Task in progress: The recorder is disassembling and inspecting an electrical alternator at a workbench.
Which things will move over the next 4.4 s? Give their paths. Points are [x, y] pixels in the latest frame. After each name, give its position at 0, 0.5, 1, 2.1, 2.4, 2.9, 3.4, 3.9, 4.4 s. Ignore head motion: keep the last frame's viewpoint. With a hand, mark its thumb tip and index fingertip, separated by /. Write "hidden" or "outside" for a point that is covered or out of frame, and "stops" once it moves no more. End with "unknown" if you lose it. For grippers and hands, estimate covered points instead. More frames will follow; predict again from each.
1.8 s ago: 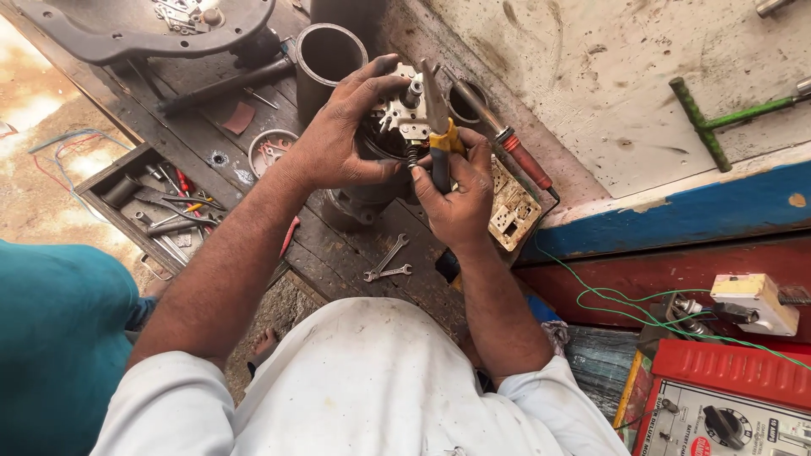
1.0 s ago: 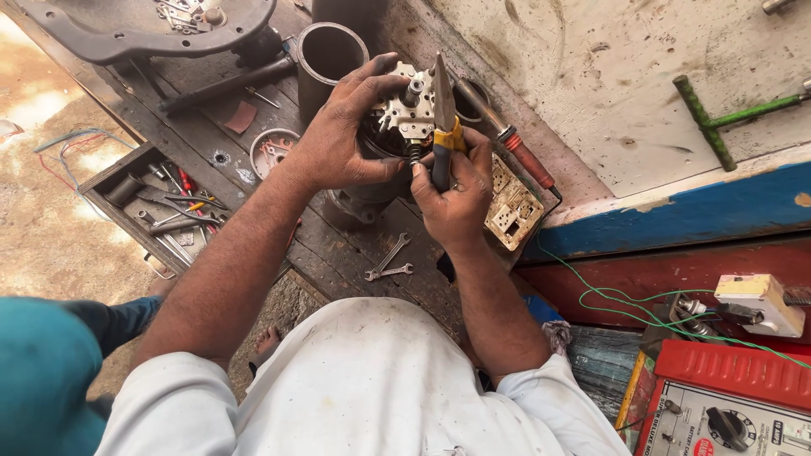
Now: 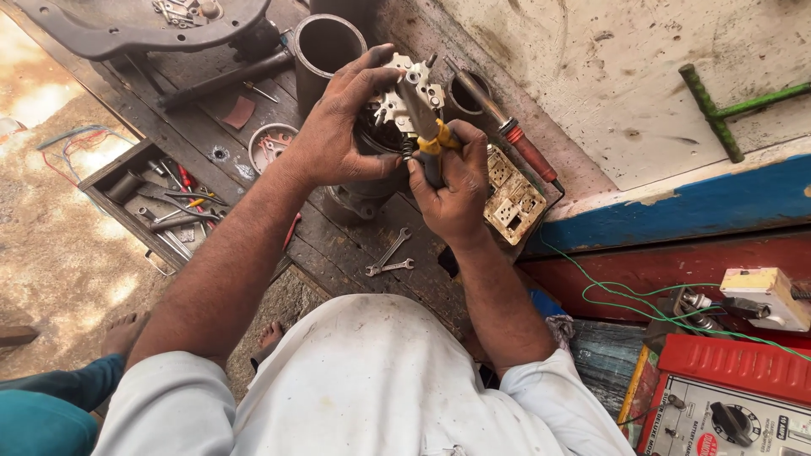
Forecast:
yellow-handled needle-nose pliers: [430, 132] [435, 125] [437, 122] [462, 105] [458, 101] [457, 103] [470, 105] [429, 200] [430, 187]
dark cylindrical alternator with white brush plate: [383, 139] [383, 139] [383, 140] [393, 142] [392, 139] [394, 143] [394, 147] [410, 135] [411, 132]
left hand: [397, 162]/[401, 73] [399, 157]/[400, 74] [399, 154]/[401, 74] [400, 145]/[396, 76] [397, 134]/[396, 73] [402, 140]/[419, 42] [413, 128]/[414, 78] [409, 122]/[422, 75] [403, 125]/[418, 76]
right hand: [411, 163]/[421, 152] [415, 158]/[423, 145] [414, 154]/[422, 148] [431, 141]/[435, 121] [427, 138]/[431, 118] [427, 141]/[429, 121] [447, 141]/[449, 118] [442, 248]/[412, 229] [446, 225]/[421, 222]

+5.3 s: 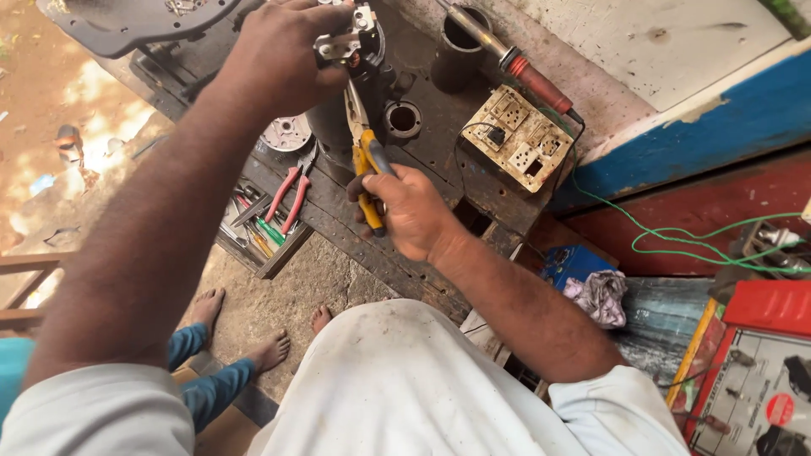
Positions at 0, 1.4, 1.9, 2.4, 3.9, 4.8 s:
yellow-handled needle-nose pliers: [364, 142] [355, 168] [367, 162] [410, 133] [395, 127] [416, 148]
dark cylindrical alternator with white brush plate: [345, 89] [343, 112] [340, 118] [342, 112] [356, 88] [357, 108]
left hand: [339, 72]/[347, 17] [358, 57]/[355, 36] [358, 70]/[351, 30] [353, 79]/[353, 34] [372, 76]/[368, 18] [351, 63]/[352, 27]
right hand: [367, 179]/[354, 188] [375, 208]/[349, 208] [389, 197]/[360, 203] [409, 187]/[428, 162] [389, 175]/[417, 191] [417, 195]/[437, 172]

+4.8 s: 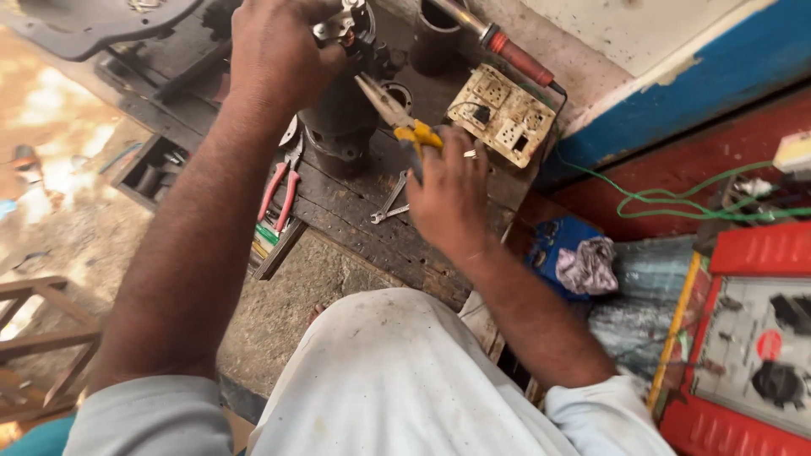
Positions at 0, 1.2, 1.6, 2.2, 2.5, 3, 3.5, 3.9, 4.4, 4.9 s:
yellow-handled needle-nose pliers: [405, 127] [385, 113] [383, 116] [447, 187] [449, 182] [449, 165] [404, 153] [393, 150] [382, 140] [388, 137]
dark cylindrical alternator with white brush plate: [342, 91] hidden [350, 100] [347, 83] [351, 85] [340, 76] [325, 76] [320, 70] stops
right hand: [411, 174]/[429, 149] [388, 160]/[405, 170] [390, 157]/[407, 166] [455, 221]/[449, 212] [455, 217]/[447, 206] [458, 209]/[440, 209] [431, 192]/[409, 194] [437, 174]/[405, 199] [426, 158]/[405, 188] [421, 158]/[413, 185]

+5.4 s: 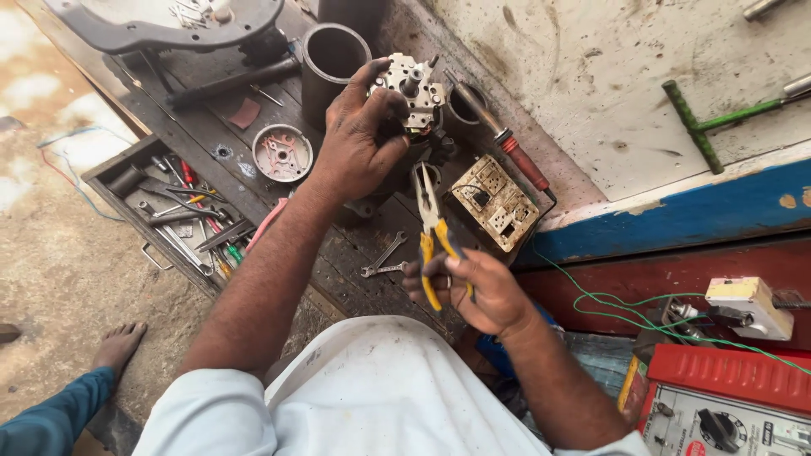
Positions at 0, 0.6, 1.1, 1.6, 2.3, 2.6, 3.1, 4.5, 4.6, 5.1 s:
yellow-handled needle-nose pliers: [432, 228] [445, 212] [441, 186] [442, 182] [423, 184] [424, 185] [414, 195] [418, 179] stops
dark cylindrical alternator with white brush plate: [394, 129] [390, 149] [388, 130] [392, 123] [392, 121] [393, 118] [391, 123] [393, 124] [393, 125] [389, 134]
left hand: [401, 146]/[402, 109] [398, 156]/[393, 113] [418, 141]/[391, 103] [422, 139]/[404, 101] [426, 134]/[404, 95] [425, 135]/[404, 93] [412, 136]/[399, 96] [393, 123]/[385, 97] [391, 124]/[386, 97] [392, 129]/[392, 99]
right hand: [451, 260]/[427, 268] [448, 249]/[439, 248] [440, 226]/[457, 218] [434, 225]/[455, 221] [409, 222]/[420, 245] [410, 228]/[417, 234] [440, 224]/[405, 228] [416, 209]/[409, 225] [418, 210]/[412, 227] [428, 211]/[413, 224]

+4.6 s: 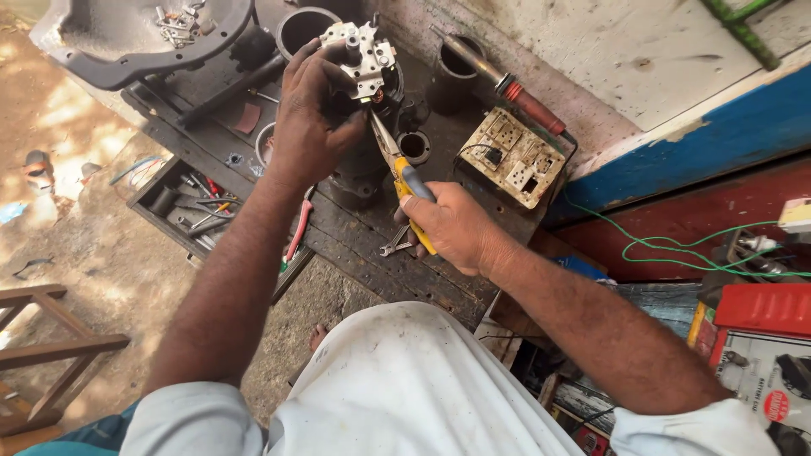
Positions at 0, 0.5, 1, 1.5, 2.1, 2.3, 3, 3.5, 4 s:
yellow-handled needle-nose pliers: [400, 167] [402, 171] [439, 166] [435, 156] stops
dark cylindrical alternator with white brush plate: [360, 114] [357, 125] [360, 133] stops
left hand: [358, 113]/[344, 85] [361, 118]/[351, 86] [360, 123]/[354, 97] [363, 126]/[353, 100] stops
right hand: [404, 202]/[402, 220] [413, 201]/[402, 217] [448, 205]/[462, 197] [446, 195]/[461, 179] [453, 197]/[460, 161] [452, 196]/[460, 170] stops

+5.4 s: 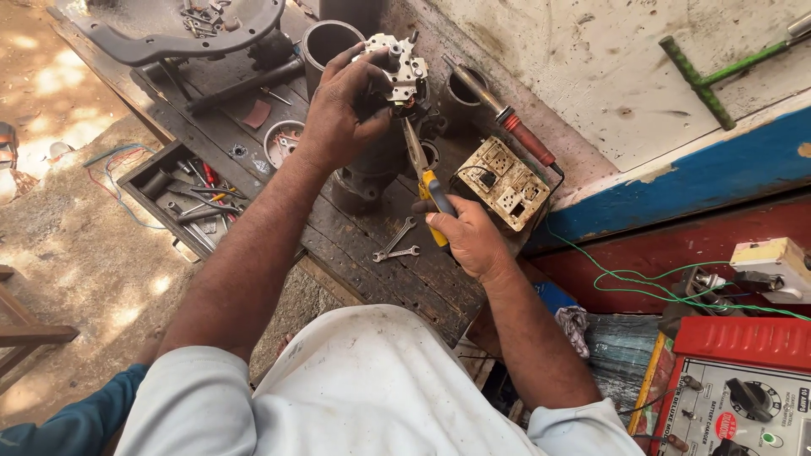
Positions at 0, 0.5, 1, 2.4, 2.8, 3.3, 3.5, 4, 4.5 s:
yellow-handled needle-nose pliers: [424, 177] [435, 177] [447, 187] [452, 118] [463, 134] [472, 155] [477, 157] [468, 140] [462, 133]
dark cylindrical alternator with white brush plate: [378, 127] [380, 126] [378, 130] [382, 124] [384, 123] [395, 133] [396, 130] [391, 114] [379, 113]
left hand: [383, 112]/[382, 83] [384, 132]/[389, 84] [380, 107]/[417, 73] [390, 180]/[326, 124] [378, 186]/[329, 114] [368, 206]/[353, 143] [369, 209]/[356, 144] [387, 192]/[368, 133] [376, 181]/[359, 139]
right hand: [431, 218]/[418, 210] [433, 221]/[439, 204] [446, 224]/[454, 210] [428, 153]/[424, 147] [428, 161]/[428, 153] [437, 171]/[439, 158] [441, 173]/[445, 161] [436, 161]/[437, 154] [428, 154]/[429, 150]

